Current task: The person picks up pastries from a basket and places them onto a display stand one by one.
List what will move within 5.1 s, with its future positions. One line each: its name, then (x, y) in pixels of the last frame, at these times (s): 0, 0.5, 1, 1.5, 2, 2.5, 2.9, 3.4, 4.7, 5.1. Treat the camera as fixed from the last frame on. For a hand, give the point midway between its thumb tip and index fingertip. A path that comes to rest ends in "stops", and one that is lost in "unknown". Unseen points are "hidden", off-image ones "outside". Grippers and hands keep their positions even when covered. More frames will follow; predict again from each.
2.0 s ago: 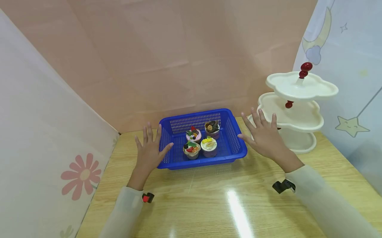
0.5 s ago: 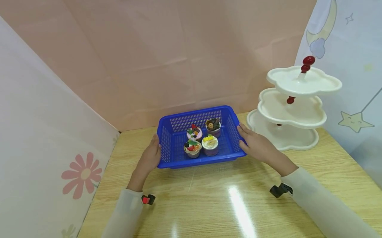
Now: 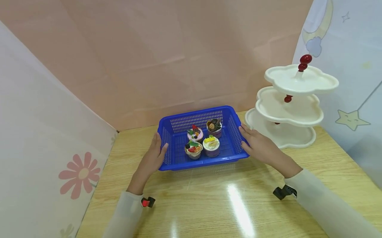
cup dessert with white cream and yellow topping: (211, 145) (211, 145) (211, 145) (211, 147) (211, 146) (212, 146) (212, 143) (217, 139) (257, 107) (274, 93)
left hand: (163, 139) (167, 143) (167, 146) stops
right hand: (246, 135) (229, 136) (216, 142) (214, 144) (213, 146) (214, 147) (213, 143) (219, 139) (260, 105) (279, 93)

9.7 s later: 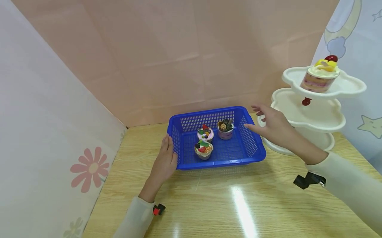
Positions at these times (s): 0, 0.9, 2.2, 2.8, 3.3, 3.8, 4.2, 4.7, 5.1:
cup dessert with chocolate topping: (225, 129) (225, 129) (225, 129) (223, 132) (222, 133) (222, 132) (222, 130) (227, 129) (234, 129)
right hand: (252, 116) (236, 123) (230, 127) (228, 132) (227, 135) (227, 134) (226, 132) (231, 131) (237, 131)

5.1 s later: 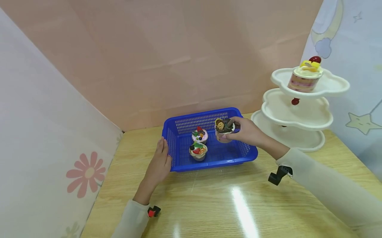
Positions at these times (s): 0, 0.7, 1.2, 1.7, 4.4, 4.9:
cup dessert with chocolate topping: (225, 130) (230, 130) (238, 130) (255, 129) hidden hidden
right hand: (229, 131) (234, 132) (244, 133) (262, 131) unknown

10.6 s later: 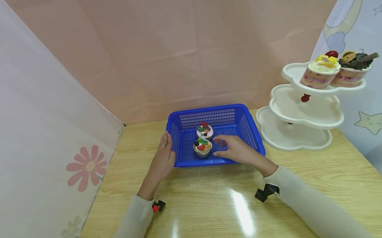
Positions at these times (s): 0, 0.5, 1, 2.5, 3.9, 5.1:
right hand: (216, 149) (210, 146) (208, 149) (205, 151) (206, 154) (206, 150)

